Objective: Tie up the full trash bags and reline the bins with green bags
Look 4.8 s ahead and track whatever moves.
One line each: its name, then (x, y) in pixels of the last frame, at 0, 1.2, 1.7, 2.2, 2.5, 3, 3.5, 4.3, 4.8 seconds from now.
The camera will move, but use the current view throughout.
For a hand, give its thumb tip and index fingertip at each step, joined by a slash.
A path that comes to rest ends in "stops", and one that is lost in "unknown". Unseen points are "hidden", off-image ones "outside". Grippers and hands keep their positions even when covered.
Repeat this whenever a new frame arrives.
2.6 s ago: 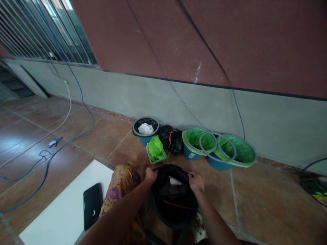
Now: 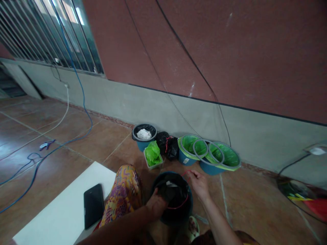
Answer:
black trash bag with red drawstring: (173, 195) (169, 200) (171, 202) (174, 202) (172, 201) (173, 200) (172, 205) (171, 204) (170, 203)
left hand: (165, 207)/(169, 209) (162, 189)/(166, 175) (175, 205)/(174, 190) (176, 189)/(178, 196) (164, 177)/(167, 186) (176, 172)/(176, 180) (178, 197)/(179, 201) (178, 190)/(175, 201) (174, 197)/(178, 200)
right hand: (188, 171)/(186, 173) (175, 185)/(173, 187) (176, 180)/(174, 183) (175, 174)/(176, 174) (193, 175)/(193, 177) (190, 179)/(189, 183) (169, 172)/(168, 176) (180, 198)/(176, 195) (180, 210)/(176, 209)

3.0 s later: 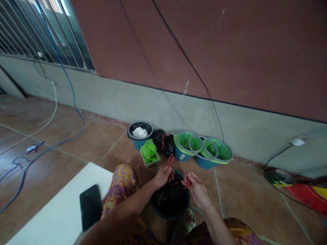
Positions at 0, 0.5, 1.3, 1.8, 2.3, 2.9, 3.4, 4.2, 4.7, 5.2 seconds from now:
left hand: (173, 169)/(173, 176) (176, 193)/(176, 197) (176, 186)/(173, 197) (172, 193)/(175, 196) (170, 190)/(174, 190) (169, 187)/(172, 189) (169, 185)/(168, 189) (171, 182)/(169, 186) (175, 191)/(175, 190) (173, 188)/(175, 189)
right hand: (187, 174)/(186, 179) (166, 169)/(166, 173) (177, 194)/(174, 191) (178, 205)/(174, 205) (173, 187)/(169, 185) (173, 187)/(168, 183) (172, 188)/(169, 188) (182, 186)/(179, 187) (175, 183)/(171, 184) unknown

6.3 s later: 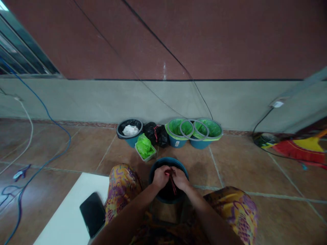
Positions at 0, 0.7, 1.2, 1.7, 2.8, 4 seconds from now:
black trash bag with red drawstring: (169, 185) (170, 184) (170, 181) (169, 181) (157, 124) (161, 131)
left hand: (167, 174)/(172, 173) (165, 177)/(169, 179) (170, 182)/(168, 172) (171, 183)/(171, 180) (156, 114)/(157, 111) (143, 143)/(144, 142)
right hand: (173, 173)/(167, 171) (177, 172)/(174, 175) (178, 181)/(176, 167) (174, 180)/(168, 180) (160, 110)/(160, 109) (156, 130)/(159, 128)

